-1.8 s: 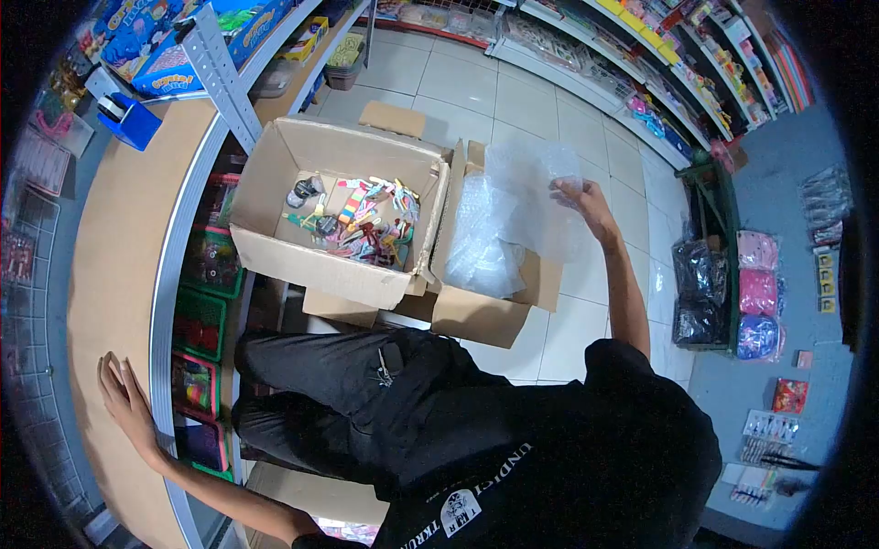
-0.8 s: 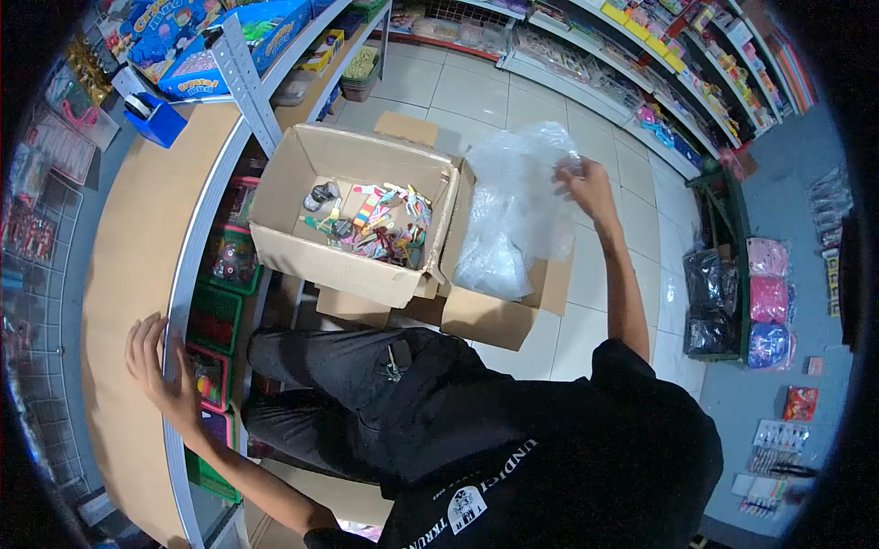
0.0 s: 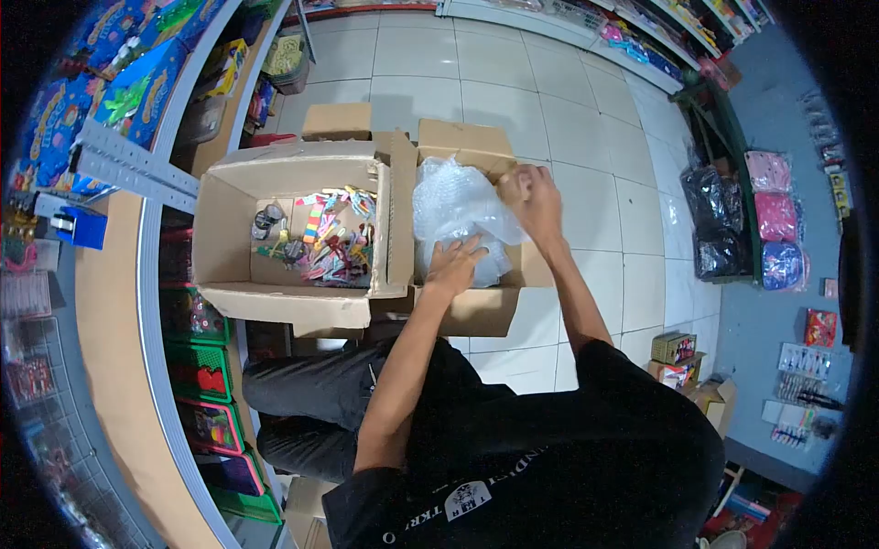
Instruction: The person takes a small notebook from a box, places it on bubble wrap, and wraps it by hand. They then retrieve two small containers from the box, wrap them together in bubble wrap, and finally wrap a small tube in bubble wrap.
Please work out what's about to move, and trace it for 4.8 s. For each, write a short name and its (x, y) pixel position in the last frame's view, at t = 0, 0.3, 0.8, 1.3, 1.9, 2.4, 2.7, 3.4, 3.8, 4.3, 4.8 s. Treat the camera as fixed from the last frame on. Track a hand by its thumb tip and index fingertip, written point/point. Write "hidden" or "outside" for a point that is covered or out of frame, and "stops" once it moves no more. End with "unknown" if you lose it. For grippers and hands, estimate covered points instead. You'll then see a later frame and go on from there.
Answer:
small-bubble wrap sheet: (470, 203) (455, 220) (451, 214) (423, 221) (357, 245) (318, 253) (153, 307) (103, 327) (103, 327) (99, 315) (102, 307)
left hand: (468, 270)/(480, 250) (458, 267)/(457, 239) (471, 230)/(429, 202) (397, 222)/(391, 217) (320, 259)/(315, 248) (263, 261)/(266, 249) (111, 347)/(120, 335) (89, 364)/(72, 368) (81, 321)/(69, 313) (101, 285)/(86, 274) (111, 282)/(94, 267)
right hand: (510, 179)/(520, 174) (483, 277)/(477, 262) (471, 249)/(463, 229) (472, 177)/(477, 174) (408, 195)/(414, 196) (391, 178)/(382, 172) (171, 203)/(182, 152) (120, 349)/(106, 316) (92, 293)/(80, 274) (86, 247)/(66, 211) (87, 241)/(75, 202)

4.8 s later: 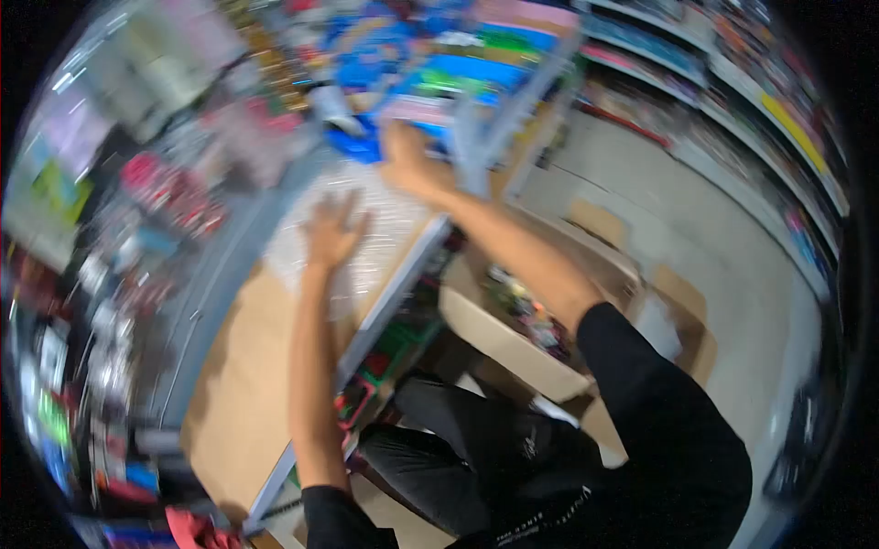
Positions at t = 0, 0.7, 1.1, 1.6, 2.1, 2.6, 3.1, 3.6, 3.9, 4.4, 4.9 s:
large folded bubble wrap sheet: (657, 327) (657, 327) (654, 357) (666, 351) (712, 324) (308, 269) (327, 254) (318, 267) (319, 259) (317, 262) (313, 252)
left hand: (370, 219)/(354, 193) (403, 245)/(394, 211) (414, 273)/(401, 231) (424, 274)/(410, 232) (644, 383)/(632, 292) (255, 315)/(263, 260) (266, 265)/(270, 262) (255, 287)/(247, 277) (272, 295)/(250, 276) (278, 283)/(253, 277) (276, 289)/(247, 277)
right hand: (374, 169)/(381, 128) (645, 340)/(663, 350) (625, 335)/(654, 334) (666, 339)/(672, 329) (701, 311)/(722, 280) (286, 326)/(255, 240) (324, 259)/(320, 225) (326, 319)/(310, 283) (308, 267)/(315, 258) (311, 313)/(287, 264) (310, 211)/(316, 221)

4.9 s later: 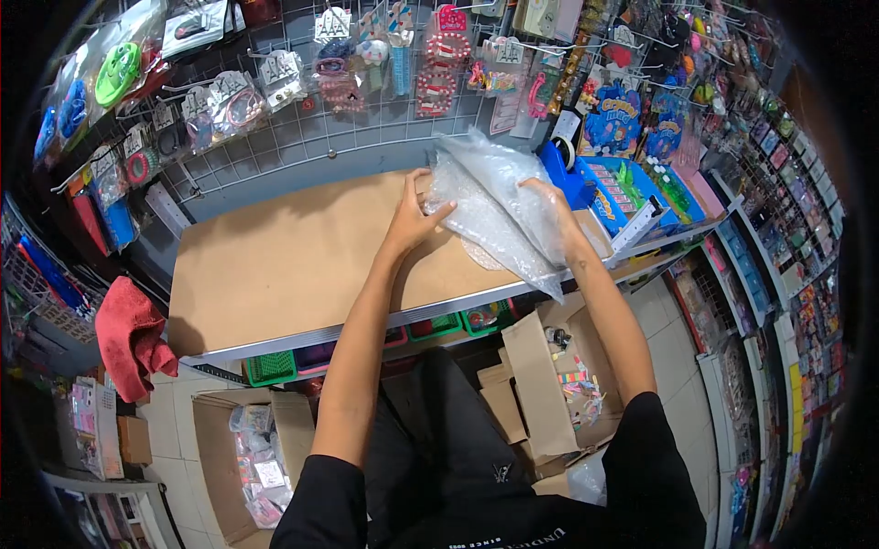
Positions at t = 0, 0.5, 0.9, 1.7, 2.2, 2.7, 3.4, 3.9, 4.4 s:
clear large-bubble wrap sheet: hidden hidden hidden hidden hidden hidden hidden (617, 480) (653, 476)
left hand: (452, 204)/(429, 173) (435, 229)/(440, 208) (445, 189)/(435, 201) (460, 184)/(431, 164) (490, 221)/(475, 185) (460, 221)/(465, 198) (451, 215)/(465, 204) (459, 214)/(459, 195) (459, 217)/(466, 193)
right hand: (527, 183)/(516, 191) (540, 164)/(518, 168) (479, 209)/(482, 189) (530, 223)/(535, 201) (486, 183)/(500, 168) (636, 457)/(639, 452) (579, 463)/(587, 464) (615, 471)/(617, 477) (684, 477)/(678, 474)

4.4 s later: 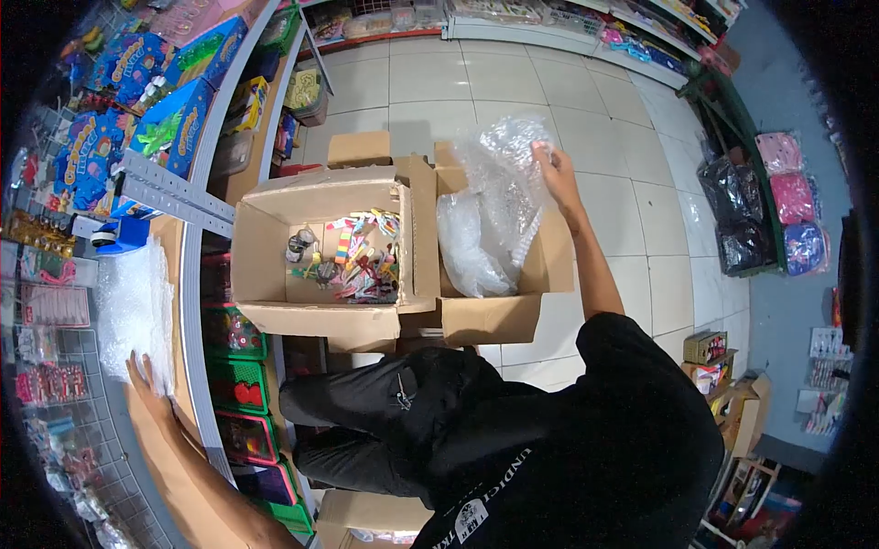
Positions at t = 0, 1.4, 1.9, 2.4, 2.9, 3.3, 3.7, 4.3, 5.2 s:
clear large-bubble wrap sheet: (508, 185) (157, 443) (162, 501) (194, 504) (185, 485) (187, 476) stops
left hand: (153, 368)/(136, 353) (140, 488)/(131, 484) (160, 544)/(148, 548) (210, 536)/(193, 528) (204, 525)/(181, 519) (201, 489)/(181, 479) stops
right hand: (534, 145)/(529, 147) (170, 439)/(150, 425) (198, 545)/outside (231, 532)/(214, 518) (228, 520)/(203, 511) (277, 262)/(272, 255) (337, 257)/(327, 249) (327, 261)/(311, 250) (398, 285)/(382, 284)

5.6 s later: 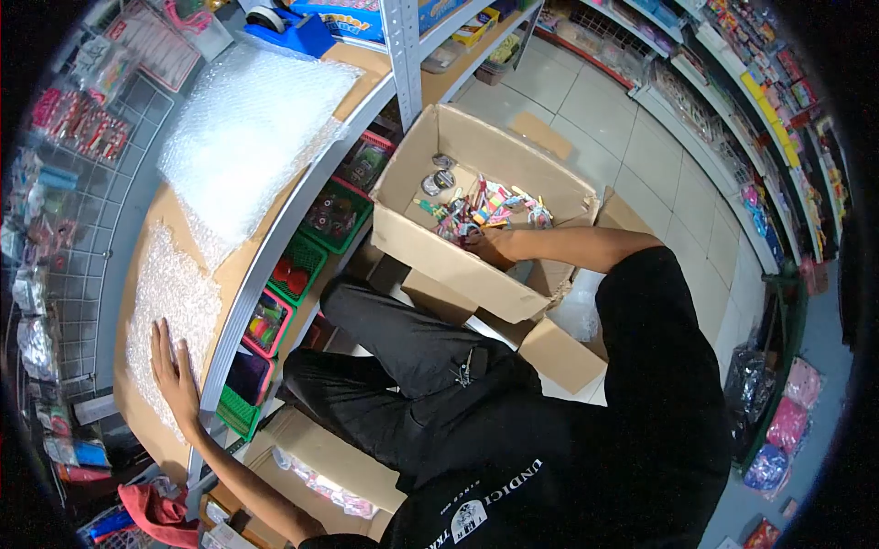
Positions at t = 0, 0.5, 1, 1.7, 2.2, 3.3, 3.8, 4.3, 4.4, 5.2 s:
small light-blue spiral notebook: hidden hidden hidden hidden hidden (461, 189) (424, 190) (280, 301) (237, 323) (162, 340)
left hand: (178, 344)/(162, 321) (178, 345)/(162, 323) (179, 346)/(162, 323) (248, 327)/(221, 313) (476, 286)/(483, 257) (442, 191)/(437, 186) (400, 198)/(401, 194) (242, 336)/(228, 310) (189, 368)/(162, 356) (169, 389)/(151, 377)
right hand: (494, 268)/(476, 257) (503, 267)/(488, 253) (497, 261)/(488, 247) (495, 263)/(487, 252) (505, 279)/(500, 271) (473, 182)/(467, 164) (505, 219)/(505, 201) (281, 291)/(275, 272) (235, 308)/(229, 289) (144, 347)/(137, 328)

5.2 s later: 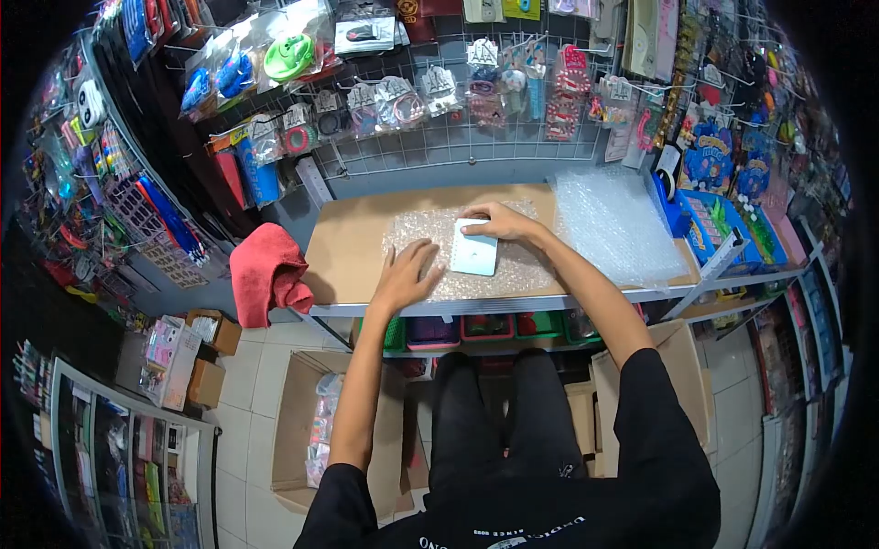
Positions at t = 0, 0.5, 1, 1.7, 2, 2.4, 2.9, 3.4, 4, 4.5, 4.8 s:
left hand: (440, 268)/(432, 246) (438, 270)/(432, 247) (433, 266)/(426, 242) (447, 250)/(429, 226) (469, 266)/(466, 251) (467, 267)/(464, 251) (469, 267)/(458, 240) (463, 268)/(457, 245) (460, 254)/(456, 246) (442, 253)/(459, 240) (444, 256)/(457, 242)
right hand: (461, 233)/(458, 218) (465, 275)/(449, 218) (488, 211)/(491, 188) (477, 216)/(479, 183) (465, 220)/(473, 201) (478, 237)/(478, 232) (487, 252)/(479, 240) (481, 306)/(479, 287) (480, 261)/(481, 258) (476, 245)/(475, 237) (476, 256)/(477, 245)

